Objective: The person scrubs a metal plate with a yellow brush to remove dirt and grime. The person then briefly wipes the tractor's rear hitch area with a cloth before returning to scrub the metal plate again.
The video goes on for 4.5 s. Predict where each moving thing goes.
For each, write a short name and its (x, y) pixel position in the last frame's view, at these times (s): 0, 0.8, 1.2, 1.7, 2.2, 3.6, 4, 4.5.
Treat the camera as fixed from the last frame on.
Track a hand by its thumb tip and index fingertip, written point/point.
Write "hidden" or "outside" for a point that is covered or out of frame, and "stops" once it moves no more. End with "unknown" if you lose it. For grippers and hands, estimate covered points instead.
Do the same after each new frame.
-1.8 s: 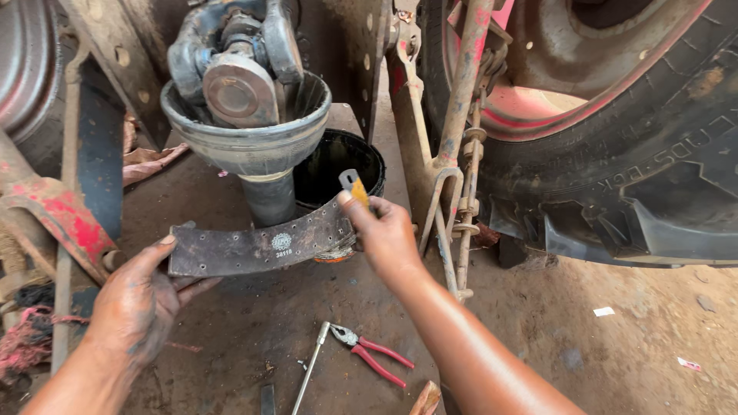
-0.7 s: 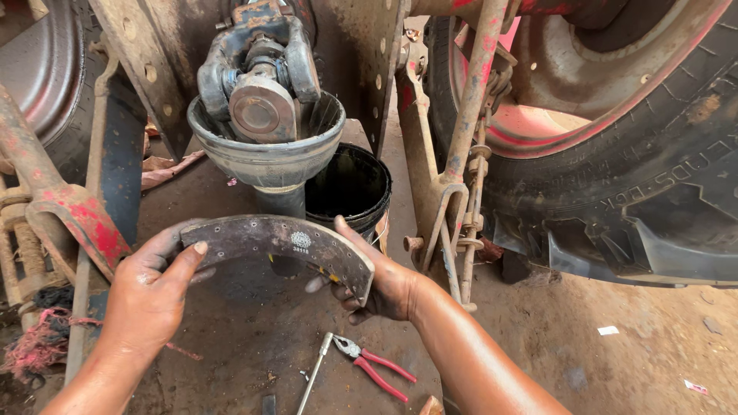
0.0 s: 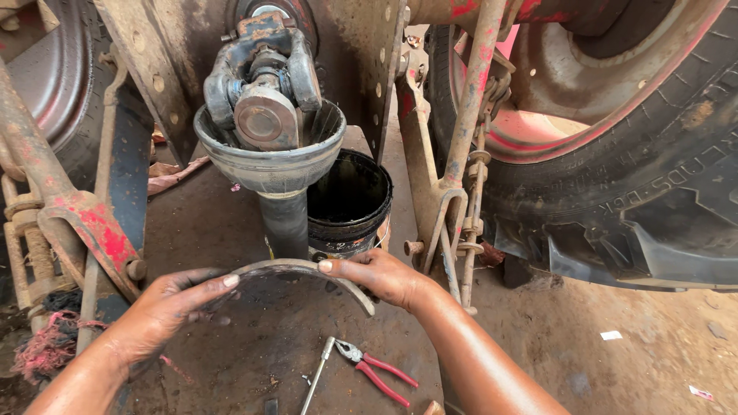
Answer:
curved perforated metal plate: (291, 267) (291, 273) (308, 270) (302, 311) (302, 290) (297, 287) (297, 291) (284, 290)
flat yellow scrubbing tool: (346, 268) (361, 256) (366, 246) (382, 236) (334, 247) (332, 261) (314, 269) (302, 261)
left hand: (229, 275)/(241, 283) (255, 305)/(250, 245) (267, 309)/(248, 266) (284, 297)/(310, 311) (276, 280)/(310, 300) (256, 279)/(283, 291) (260, 280)/(280, 290) (252, 273)/(281, 301)
right hand: (327, 267)/(340, 286) (345, 259)/(354, 283) (350, 253)/(363, 276) (379, 243)/(382, 256) (322, 255)/(332, 251) (323, 266)/(319, 259) (303, 271)/(299, 266) (289, 270)/(282, 273)

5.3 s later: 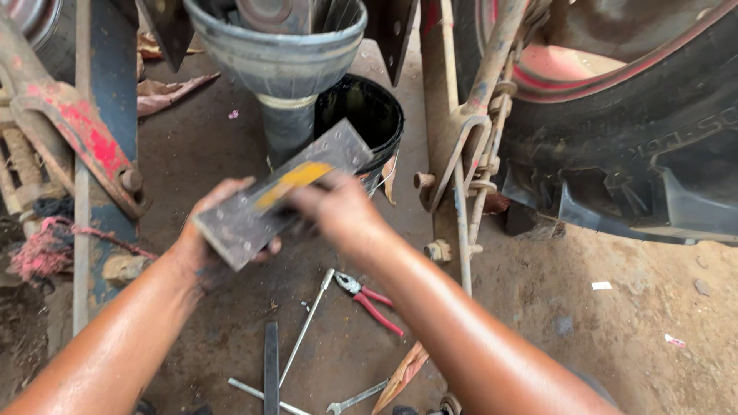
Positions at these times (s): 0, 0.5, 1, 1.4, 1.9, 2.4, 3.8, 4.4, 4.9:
flat yellow scrubbing tool: (296, 181) (306, 185) (316, 174) (295, 178) (289, 190) (292, 193) (313, 189) (317, 189) (309, 184)
left hand: (241, 182)/(274, 199) (240, 181)/(272, 198) (247, 179)/(281, 204) (241, 180)/(274, 201) (243, 182)/(283, 208) (249, 184)/(284, 209) (240, 192)/(270, 215) (243, 192)/(274, 219) (242, 185)/(274, 212)
right hand: (285, 195)/(279, 196) (291, 196)/(289, 191) (305, 185)/(298, 186) (279, 193)/(283, 183) (276, 203)/(275, 199) (277, 201)/(275, 206) (293, 204)/(296, 212) (297, 206)/(306, 216) (287, 194)/(287, 201)

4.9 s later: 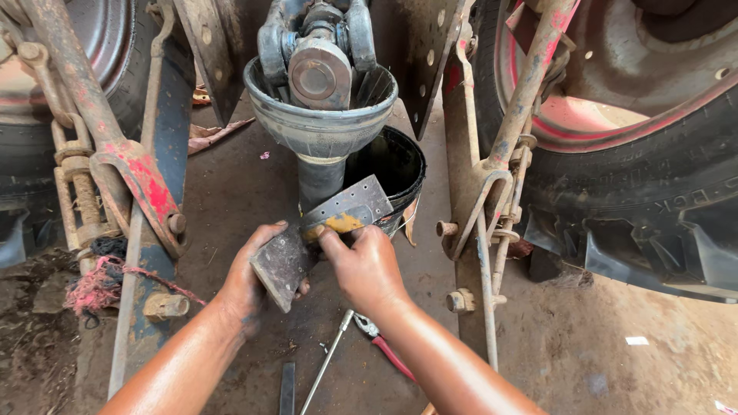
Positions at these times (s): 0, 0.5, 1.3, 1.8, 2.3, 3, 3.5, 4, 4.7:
curved perforated metal plate: (315, 233) (310, 238) (327, 245) (314, 224) (319, 234) (313, 233) (312, 239) (346, 226) (316, 59)
flat yellow scrubbing tool: (339, 224) (319, 231) (313, 228) (307, 240) (317, 247) (321, 250) (324, 252) (377, 237) (378, 176)
left hand: (277, 223)/(305, 248) (269, 227)/(300, 246) (283, 232)/(305, 248) (266, 212)/(294, 227) (267, 218)/(297, 234) (265, 223)/(297, 242) (267, 225)/(300, 245) (270, 197)/(296, 209) (254, 86)/(274, 56)
right hand: (319, 233)/(317, 239) (303, 245)/(300, 246) (282, 249)/(279, 256) (279, 255)/(276, 261) (291, 258)/(288, 256) (296, 265)/(292, 269) (300, 273)/(294, 277) (359, 203)/(349, 203) (390, 132)/(385, 122)

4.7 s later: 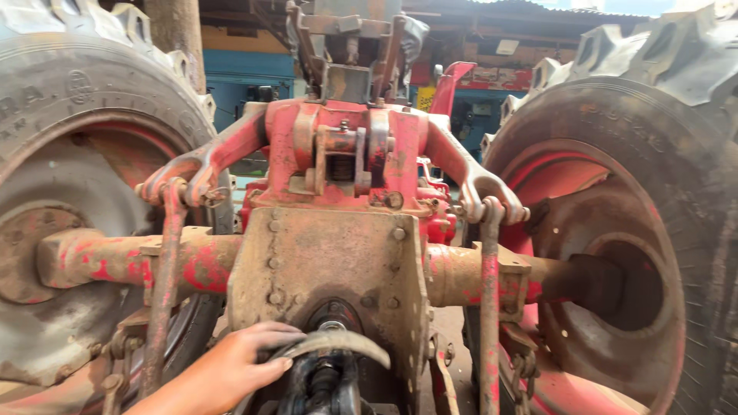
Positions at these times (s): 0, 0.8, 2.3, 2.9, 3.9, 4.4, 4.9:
curved perforated metal plate: (329, 342) (336, 365) (350, 302) (353, 308) (350, 292) (348, 301) (356, 304)
flat yellow scrubbing tool: outside (378, 372) (380, 298) (382, 301) (381, 306) (383, 313) (384, 326)
left hand: (283, 370)/(300, 341) (309, 384)/(311, 356) (329, 324)/(333, 302) (320, 323)/(337, 280) (318, 314)/(332, 267) (317, 318)/(332, 268) (321, 326)/(334, 280)
right hand: (388, 391)/(384, 378) (365, 371)/(367, 335) (372, 316)/(383, 287) (373, 318)/(385, 279) (373, 322)/(377, 271) (395, 325)/(379, 274) (390, 343)/(384, 283)

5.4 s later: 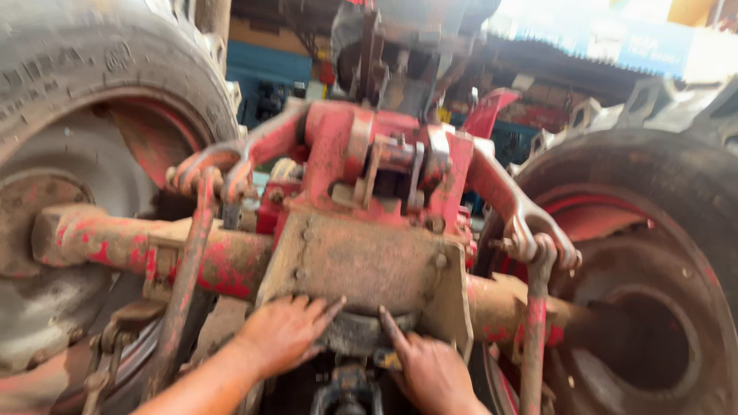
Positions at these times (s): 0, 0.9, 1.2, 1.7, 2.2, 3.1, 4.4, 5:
curved perforated metal plate: (355, 333) outside outside outside outside outside outside outside
flat yellow scrubbing tool: (386, 361) outside outside outside outside outside outside outside
left hand: (315, 357)/(337, 301) outside outside outside outside outside outside outside
right hand: (390, 375)/(383, 305) outside outside outside outside outside outside outside

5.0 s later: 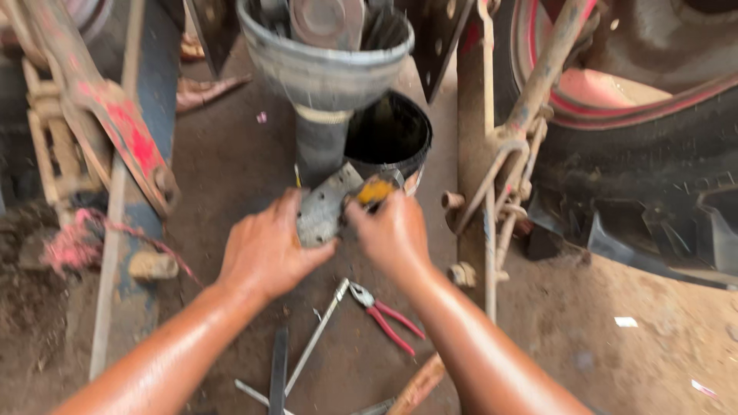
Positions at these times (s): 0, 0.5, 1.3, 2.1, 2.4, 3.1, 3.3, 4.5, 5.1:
flat yellow scrubbing tool: (376, 190) (393, 190) (377, 169) (383, 160) (378, 158) (373, 161) (375, 166) (361, 180) (352, 198)
right hand: (343, 206)/(353, 202) (361, 207)/(369, 203) (343, 194)/(355, 193) (346, 186)/(358, 175) (343, 185)/(355, 174) (350, 186)/(361, 178) (349, 186)/(360, 177) (342, 195)/(355, 191) (353, 195)/(357, 181)

